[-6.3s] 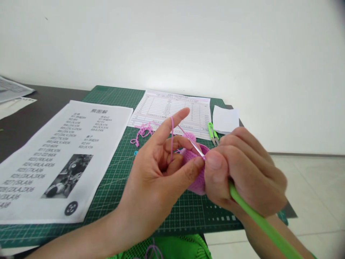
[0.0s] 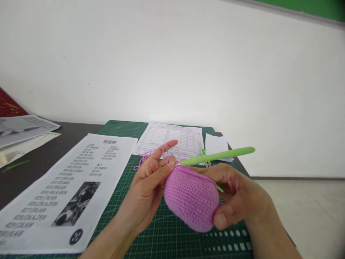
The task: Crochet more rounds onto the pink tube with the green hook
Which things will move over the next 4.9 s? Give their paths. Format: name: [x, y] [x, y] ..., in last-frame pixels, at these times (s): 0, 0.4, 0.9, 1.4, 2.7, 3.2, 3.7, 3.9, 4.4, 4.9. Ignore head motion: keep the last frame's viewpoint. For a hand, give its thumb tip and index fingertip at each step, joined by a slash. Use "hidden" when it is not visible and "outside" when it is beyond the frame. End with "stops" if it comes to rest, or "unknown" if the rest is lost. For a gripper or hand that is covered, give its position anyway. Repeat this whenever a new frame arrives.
green crochet hook: [215, 157] [212, 153] [211, 153] [212, 156] [203, 153] [216, 170] [223, 196] [228, 196] [235, 199] [242, 196]
pink crocheted tube: [191, 198] [191, 198] [188, 197] [188, 197] [184, 190] [189, 192] [188, 186] [190, 188] [193, 188] [196, 184]
left hand: [176, 161]/[175, 141] [176, 160]/[175, 141] [179, 162]/[178, 145] [180, 163]/[181, 147] [178, 160]/[179, 146] [183, 162]/[176, 139] [189, 167]/[179, 141] [190, 171]/[179, 141] [192, 177]/[167, 129] [178, 164]/[154, 126]
right hand: [228, 252]/[204, 215] [232, 254]/[211, 203] [216, 238]/[195, 209] [210, 218]/[203, 213] [198, 223]/[194, 207] [185, 177]/[188, 178] [190, 167]/[189, 177] [194, 164]/[195, 180] [200, 162]/[197, 177] [202, 161]/[199, 177]

